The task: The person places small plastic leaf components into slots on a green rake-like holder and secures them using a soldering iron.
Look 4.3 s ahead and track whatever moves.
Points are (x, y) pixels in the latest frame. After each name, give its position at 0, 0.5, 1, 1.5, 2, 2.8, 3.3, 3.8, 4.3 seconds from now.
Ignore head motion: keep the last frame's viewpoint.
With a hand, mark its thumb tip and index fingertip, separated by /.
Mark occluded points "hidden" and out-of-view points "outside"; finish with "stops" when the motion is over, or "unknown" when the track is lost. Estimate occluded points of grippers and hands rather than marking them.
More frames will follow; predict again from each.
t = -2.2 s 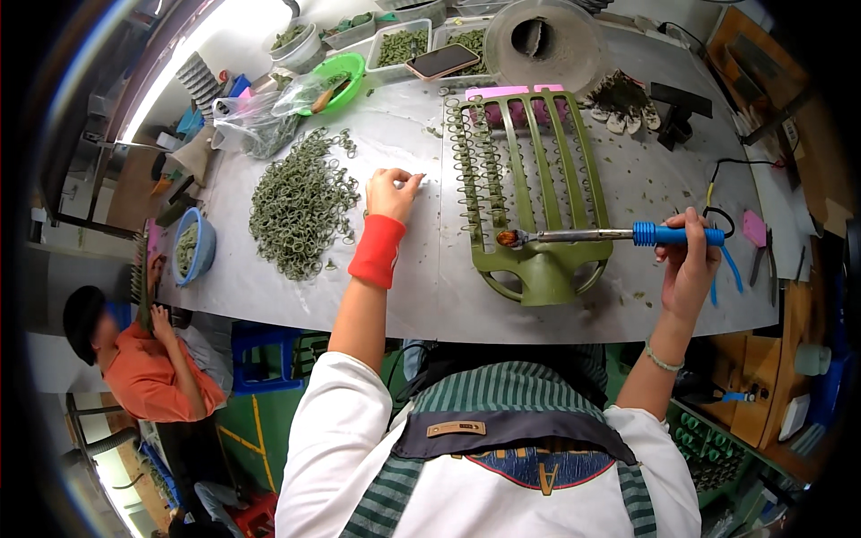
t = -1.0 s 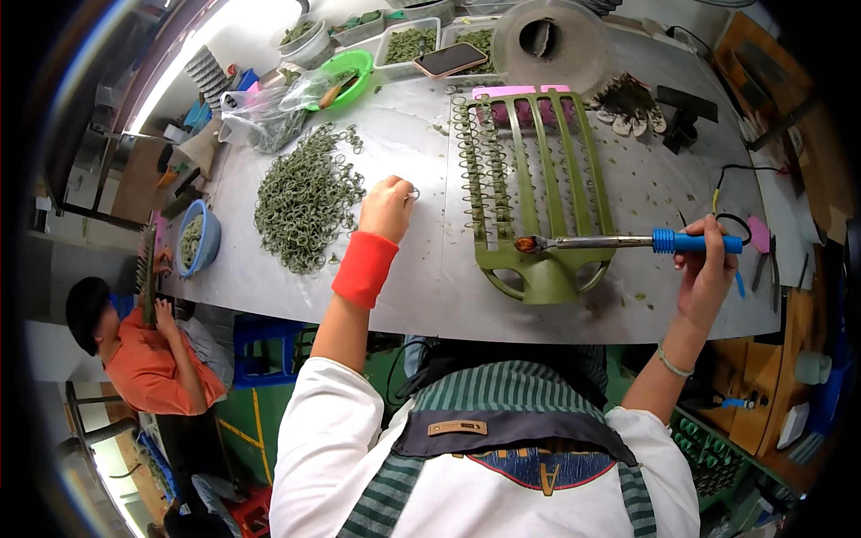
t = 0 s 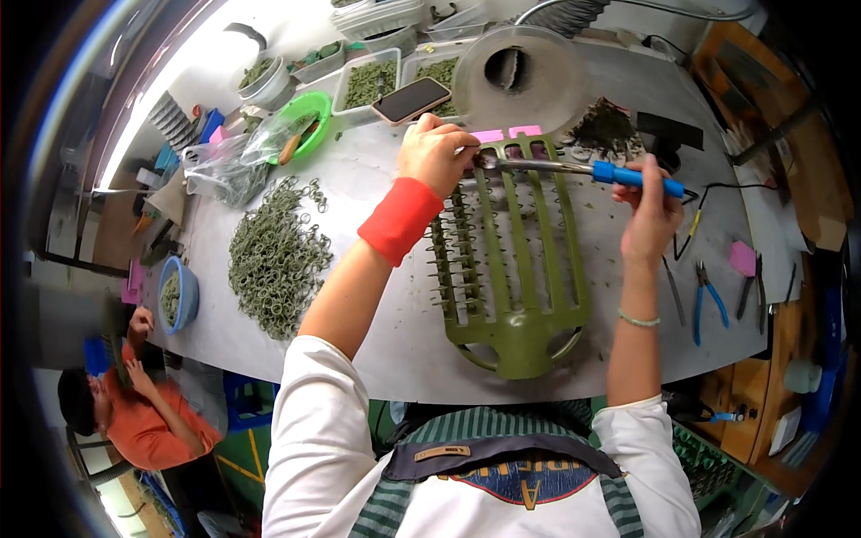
blue-handled soldering iron: (581, 169) (590, 187) (595, 188) (593, 184) (598, 190) (602, 204) (586, 190) (602, 211) (600, 204)
small green plastic ring component: hidden hidden (323, 178) (469, 165) (484, 166) hidden hidden hidden hidden
small green plastic ring component: hidden hidden (344, 206) (344, 206) (344, 206) (418, 188) (484, 175) hidden hidden
small green plastic ring component: hidden hidden (367, 218) (367, 218) (367, 218) (367, 218) (367, 218) (368, 221) (477, 182)
left hand: (474, 150)/(475, 143) (328, 189)/(315, 190) (326, 176)/(314, 183) (465, 162)/(465, 153) (477, 154)/(476, 142) (361, 188)/(355, 182) (480, 168)/(482, 161) (370, 221)/(368, 216) (474, 178)/(476, 171)
right hand: (654, 162)/(635, 166) (678, 177)/(659, 184) (683, 179)/(664, 185) (673, 179)/(654, 184) (676, 182)/(658, 187) (681, 196)/(664, 199) (661, 186)/(640, 191) (683, 203)/(664, 209) (676, 199)/(658, 204)

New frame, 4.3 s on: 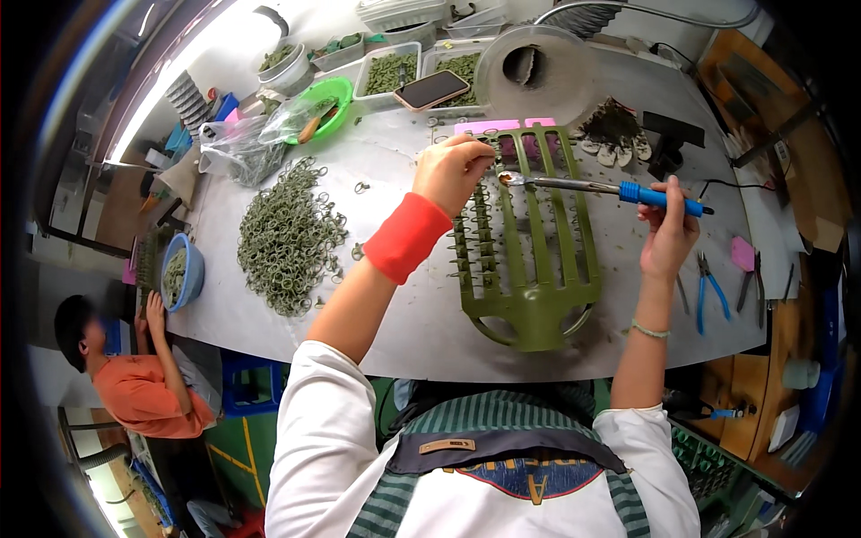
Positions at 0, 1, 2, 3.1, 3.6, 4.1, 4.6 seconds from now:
blue-handled soldering iron: (605, 188) (609, 202) (610, 207) (615, 211) (602, 205) (615, 219) (616, 218)
small green plastic ring component: hidden hidden hidden (395, 181) (502, 193) hidden hidden
small green plastic ring component: hidden hidden hidden hidden (377, 207) (368, 204) (506, 197)
left hand: (489, 161)/(491, 155) (374, 177)/(368, 183) (351, 171)/(339, 173) (397, 184)/(397, 179) (501, 187)/(504, 180) (375, 208)/(378, 196) (496, 195)/(498, 189)
right hand: (676, 183)/(659, 188) (684, 192)/(668, 198) (687, 197)/(669, 203) (691, 202)/(675, 207) (674, 199)/(655, 205) (693, 209)/(674, 216) (689, 210)/(674, 215)

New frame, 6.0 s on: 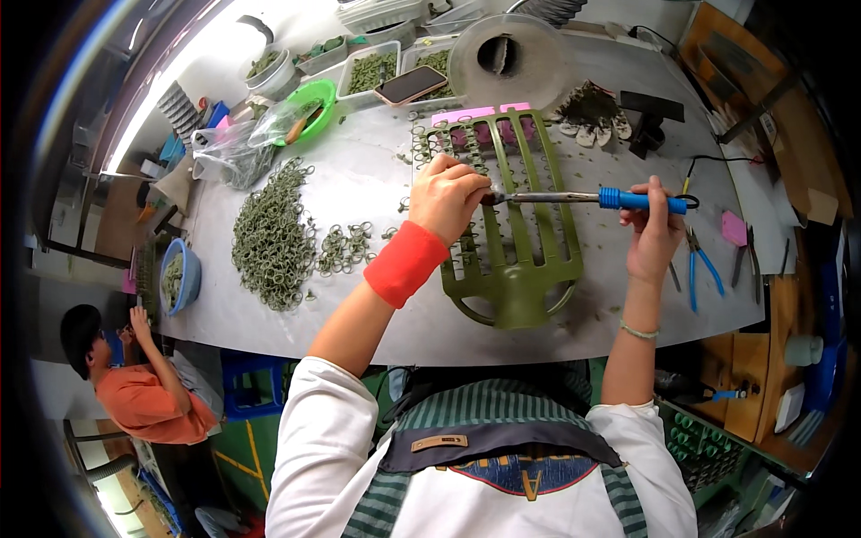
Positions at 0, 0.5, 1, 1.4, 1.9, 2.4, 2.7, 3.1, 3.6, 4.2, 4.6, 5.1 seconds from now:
blue-handled soldering iron: (588, 198) (601, 211) (603, 212) (585, 209) (599, 218) (608, 218) (591, 215) (607, 225) (609, 228) (606, 230) (602, 233) (609, 242)
small green plastic ring component: (404, 206) (404, 206) (456, 200) (487, 208) hidden hidden hidden hidden hidden hidden hidden hidden
small green plastic ring component: hidden hidden hidden hidden hidden (465, 209) (492, 217) hidden hidden hidden hidden hidden
small green plastic ring component: hidden hidden hidden (390, 236) (390, 236) (390, 236) (390, 236) (392, 236) (395, 237) (478, 230) (492, 234) hidden
left hand: (482, 191)/(485, 185) (408, 187)/(401, 186) (447, 201)/(451, 193) (483, 202)/(482, 197) (317, 209)/(303, 205) (455, 210)/(461, 201) (488, 213)/(489, 207) (444, 190)/(437, 183) (393, 242)/(396, 232) (472, 228)/(477, 218) (488, 225)/(490, 217) (390, 244)/(383, 236)
right hand: (657, 183)/(640, 191) (677, 194)/(662, 202) (678, 197)/(662, 204) (659, 194)/(642, 202) (678, 197)/(660, 208) (683, 203)/(668, 210) (664, 198)/(647, 205) (684, 206)/(668, 215) (688, 209)/(669, 218) (681, 212)/(664, 221) (678, 215)/(661, 223) (688, 221)/(671, 231)

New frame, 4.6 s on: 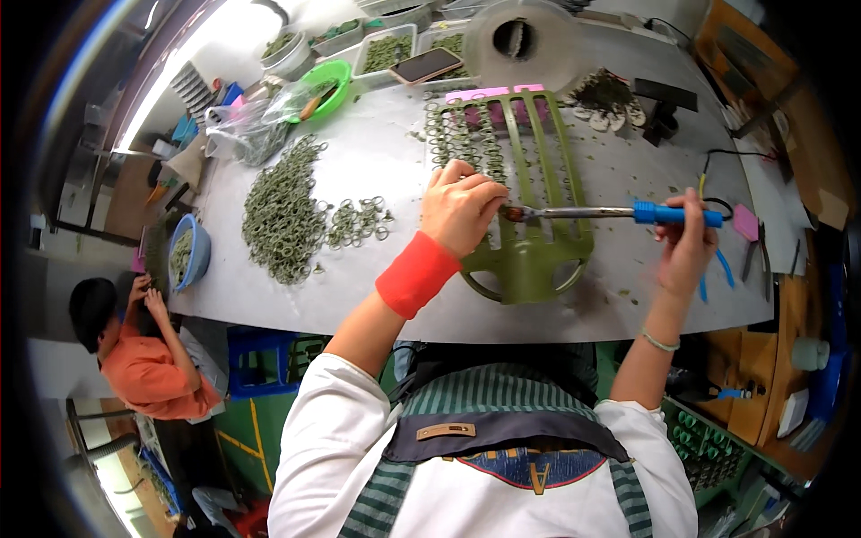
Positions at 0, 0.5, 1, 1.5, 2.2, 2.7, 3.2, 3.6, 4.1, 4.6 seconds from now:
blue-handled soldering iron: (616, 213) (623, 222) (626, 221) (628, 218) (629, 221) (610, 218) (624, 229) (629, 232) (616, 227) (643, 231)
small green plastic ring component: hidden hidden (379, 196) (365, 181) (433, 201) (506, 216) hidden hidden hidden hidden
small green plastic ring component: hidden hidden hidden hidden hidden (367, 224) (365, 219) (465, 223) (512, 231) hidden
left hand: (502, 200)/(504, 192) (402, 218)/(395, 210) (375, 200)/(374, 197) (370, 193)/(365, 190) (422, 202)/(428, 191) (499, 212)/(503, 205) (367, 223)/(366, 220) (456, 224)/(461, 211) (503, 225)/(506, 218) (404, 233)/(406, 227)
right hand: (692, 197)/(676, 205) (703, 204)/(685, 213) (710, 203)/(689, 215) (711, 201)/(691, 213) (707, 205)/(690, 215) (687, 203)/(670, 210) (707, 209)/(688, 222) (709, 215)/(693, 226) (690, 210)/(674, 218) (724, 213)/(705, 225)

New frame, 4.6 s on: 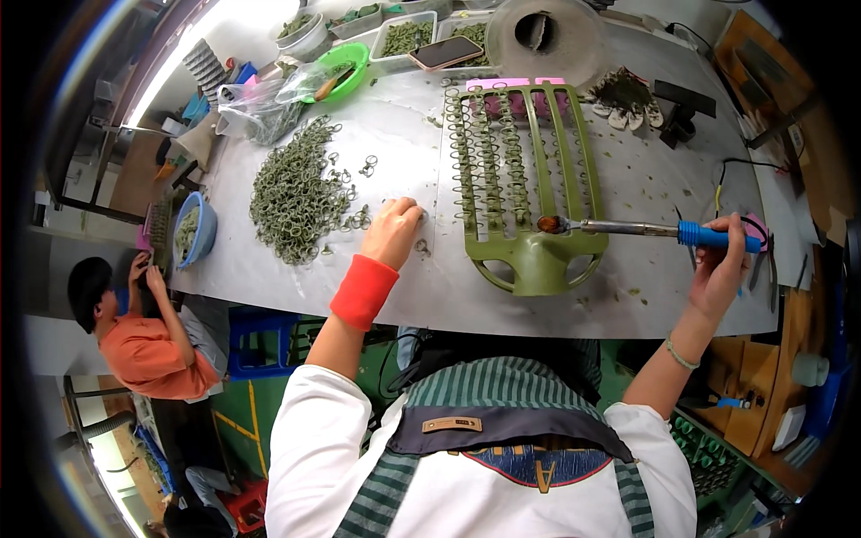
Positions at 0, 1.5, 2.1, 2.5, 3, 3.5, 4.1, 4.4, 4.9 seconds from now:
blue-handled soldering iron: (658, 230) (632, 134) (629, 126) (635, 130) (637, 141) (634, 132) (640, 143) (638, 143) (632, 135)
small green plastic ring component: hidden (363, 163) (529, 97) (529, 103) hidden hidden hidden hidden hidden
small green plastic ring component: hidden hidden (363, 166) (363, 166) (359, 169) (531, 93) hidden hidden hidden
small green plastic ring component: hidden hidden hidden hidden hidden hidden hidden (338, 142) (535, 115)
left hand: (415, 219)/(418, 213) (370, 164)/(362, 165) (522, 95)/(525, 88) (526, 98)/(527, 89) (357, 178)/(360, 174) (524, 102)/(525, 97) (402, 102)/(390, 104) (344, 147)/(336, 149) (530, 111)/(532, 106)
right hand: (738, 219)/(718, 229) (706, 131)/(690, 137) (696, 127)/(679, 132) (703, 130)/(688, 135) (713, 138)/(695, 143) (702, 132)/(687, 135) (710, 138)/(693, 144) (711, 138)/(693, 144) (697, 136)/(682, 140)

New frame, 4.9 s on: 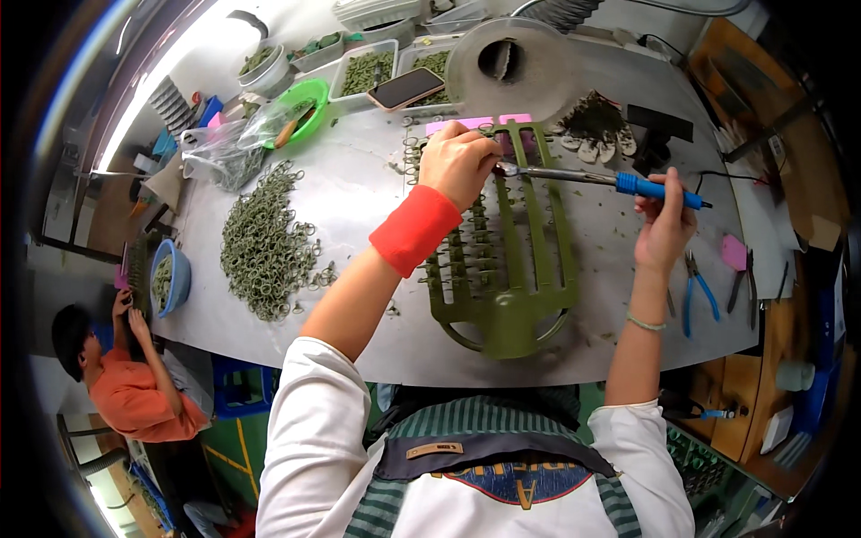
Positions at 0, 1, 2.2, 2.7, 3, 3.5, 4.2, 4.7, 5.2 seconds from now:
blue-handled soldering iron: (601, 179) (613, 197) (617, 196) (615, 198) (614, 204) (619, 205) (621, 214) (620, 219) (604, 210)
small green plastic ring component: hidden hidden (466, 168) (500, 177) hidden hidden hidden hidden hidden
small green plastic ring component: hidden hidden hidden hidden hidden hidden hidden (366, 191) (505, 198)
left hand: (492, 157)/(495, 152) (334, 215)/(323, 203) (457, 170)/(459, 162) (497, 171)/(499, 162) (361, 171)/(356, 171) (444, 174)/(447, 163) (427, 148)/(418, 150) (369, 188)/(365, 184) (499, 192)/(502, 185)
right hand: (673, 176)/(656, 180) (695, 191)/(676, 196) (692, 193)/(675, 198) (689, 193)/(671, 197) (695, 196)/(676, 203) (696, 202)/(677, 208) (699, 209)/(680, 215) (699, 211)/(679, 218) (677, 206)/(660, 210)

